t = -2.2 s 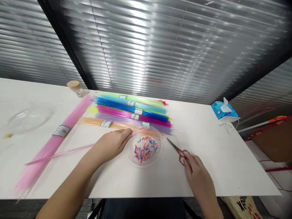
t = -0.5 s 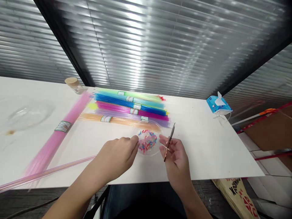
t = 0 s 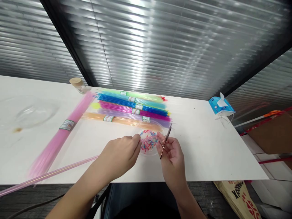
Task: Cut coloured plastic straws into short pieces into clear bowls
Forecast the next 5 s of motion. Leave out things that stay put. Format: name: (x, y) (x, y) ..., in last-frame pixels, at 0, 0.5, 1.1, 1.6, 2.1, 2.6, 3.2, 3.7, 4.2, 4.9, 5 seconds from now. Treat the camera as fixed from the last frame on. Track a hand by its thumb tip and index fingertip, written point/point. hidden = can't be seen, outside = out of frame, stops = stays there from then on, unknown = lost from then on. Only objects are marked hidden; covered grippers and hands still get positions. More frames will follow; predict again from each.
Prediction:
rose-gold scissors: (166, 141) (167, 141) (165, 144) (161, 161) (154, 157) (154, 153) stops
small bunch of loose pink and yellow straws: (78, 164) (77, 162) (76, 163) (75, 163) (75, 167) (78, 163) (79, 160) (78, 159) (79, 152) (84, 145) (84, 146)
right hand: (158, 144)/(161, 141) (159, 144)/(161, 141) (160, 145)/(162, 141) (161, 164)/(158, 174) (155, 157)/(152, 169) (155, 154)/(153, 168) (155, 154)/(154, 168) (155, 154)/(153, 167) (156, 150)/(154, 168) stops

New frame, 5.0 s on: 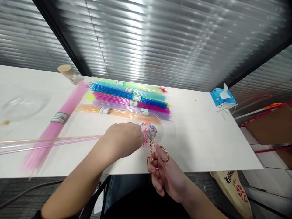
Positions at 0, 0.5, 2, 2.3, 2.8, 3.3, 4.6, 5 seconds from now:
rose-gold scissors: (152, 147) (153, 148) (150, 147) (156, 149) (215, 150) (203, 145) (164, 122) (167, 122)
small bunch of loose pink and yellow straws: (75, 140) (76, 139) (79, 138) (82, 137) (92, 141) (80, 147) (83, 151) (80, 153)
left hand: (135, 136)/(133, 142) (135, 137)/(134, 142) (139, 136)/(139, 140) (138, 133)/(135, 138) (140, 130)/(134, 139) (140, 130)/(135, 140) (146, 130)/(137, 139) (143, 132)/(132, 143)
right hand: (156, 143)/(150, 162) (153, 144)/(152, 162) (151, 143)/(151, 162) (154, 154)/(156, 165) (210, 152)/(215, 157) (193, 145)/(197, 148) (149, 127)/(157, 128) (156, 127)/(159, 131)

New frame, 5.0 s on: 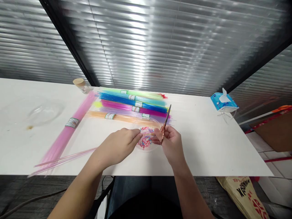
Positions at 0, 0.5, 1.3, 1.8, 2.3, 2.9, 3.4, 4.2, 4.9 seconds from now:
rose-gold scissors: (165, 125) (153, 161) (152, 152) (153, 150) (152, 150) (150, 146) (149, 150) (150, 148) (152, 148)
small bunch of loose pink and yellow straws: (90, 151) (89, 154) (90, 155) (90, 153) (87, 151) (79, 143) (80, 145) stops
left hand: (143, 133)/(134, 145) (142, 133)/(132, 145) (144, 140)/(135, 151) (144, 139)/(136, 150) (144, 138)/(135, 149) (138, 138)/(135, 143) (141, 133)/(135, 143) (142, 137)/(138, 145) (143, 132)/(137, 142)
right hand: (154, 129)/(158, 134) (148, 171)/(149, 168) (152, 153)/(150, 163) (154, 152)/(151, 163) (152, 150)/(150, 162) (150, 145)/(150, 160) (153, 147)/(147, 165) (151, 146)/(150, 162) (154, 145)/(150, 162)

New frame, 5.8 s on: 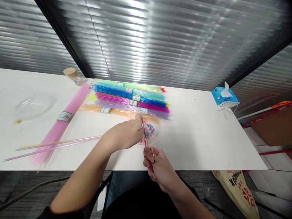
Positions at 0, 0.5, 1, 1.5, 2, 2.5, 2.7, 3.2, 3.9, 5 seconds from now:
rose-gold scissors: (147, 144) (154, 145) (165, 130) (166, 127) (146, 157) (145, 147) (146, 147) (146, 146) (146, 144) (146, 143)
small bunch of loose pink and yellow straws: (77, 142) (79, 138) (93, 140) (89, 142) (79, 144) (86, 142) (87, 141) (89, 140) (91, 134) (91, 133)
left hand: (141, 128)/(140, 127) (143, 128)/(140, 127) (149, 133)/(146, 135) (142, 134)/(135, 143) (136, 127)/(126, 138) (139, 132)/(130, 143) (139, 132)/(130, 143) (139, 131)/(131, 141) stops
right hand: (145, 144)/(147, 158) (148, 144)/(150, 155) (148, 133)/(154, 134) (150, 131)/(158, 133) (139, 158)/(141, 164) (140, 150)/(140, 159) (141, 149)/(141, 159) (141, 147)/(142, 160) (143, 143)/(143, 159) (143, 142)/(144, 157)

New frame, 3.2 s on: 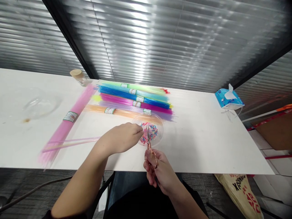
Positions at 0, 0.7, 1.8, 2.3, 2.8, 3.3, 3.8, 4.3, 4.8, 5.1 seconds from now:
rose-gold scissors: (150, 147) (150, 145) (150, 144) (149, 149) (149, 145) (149, 144) (151, 143) (159, 150) (165, 126) (167, 126)
small bunch of loose pink and yellow straws: (94, 139) (96, 134) (97, 133) (97, 135) (98, 135) (101, 133) (104, 132) (101, 133) (103, 136) (101, 137)
left hand: (143, 131)/(135, 142) (143, 130)/(136, 139) (143, 132)/(135, 140) (143, 128)/(138, 138) (145, 130)/(137, 140) (144, 131)/(137, 138) (146, 132)/(138, 138) (144, 131)/(139, 139) (147, 135)/(144, 145) (149, 135)/(146, 144)
right hand: (145, 148)/(146, 161) (148, 144)/(147, 160) (148, 143)/(148, 158) (148, 148)/(145, 161) (146, 146)/(146, 158) (147, 144)/(147, 157) (148, 143)/(148, 157) (149, 150)/(153, 157) (149, 134)/(155, 133) (151, 135)/(159, 134)

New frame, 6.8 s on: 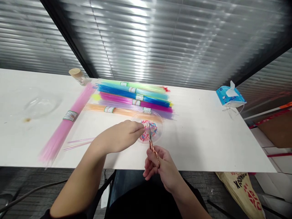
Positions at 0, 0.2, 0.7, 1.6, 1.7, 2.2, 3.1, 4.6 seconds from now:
small bunch of loose pink and yellow straws: (93, 140) (93, 140) (94, 140) (97, 135) (98, 135) (100, 135) (98, 136) (102, 134)
right hand: (146, 148)/(147, 157) (147, 149)/(148, 157) (147, 148)/(148, 157) (148, 146)/(150, 159) (149, 145)/(151, 158) (151, 143)/(151, 157) (152, 145)/(150, 158) (149, 141)/(149, 155)

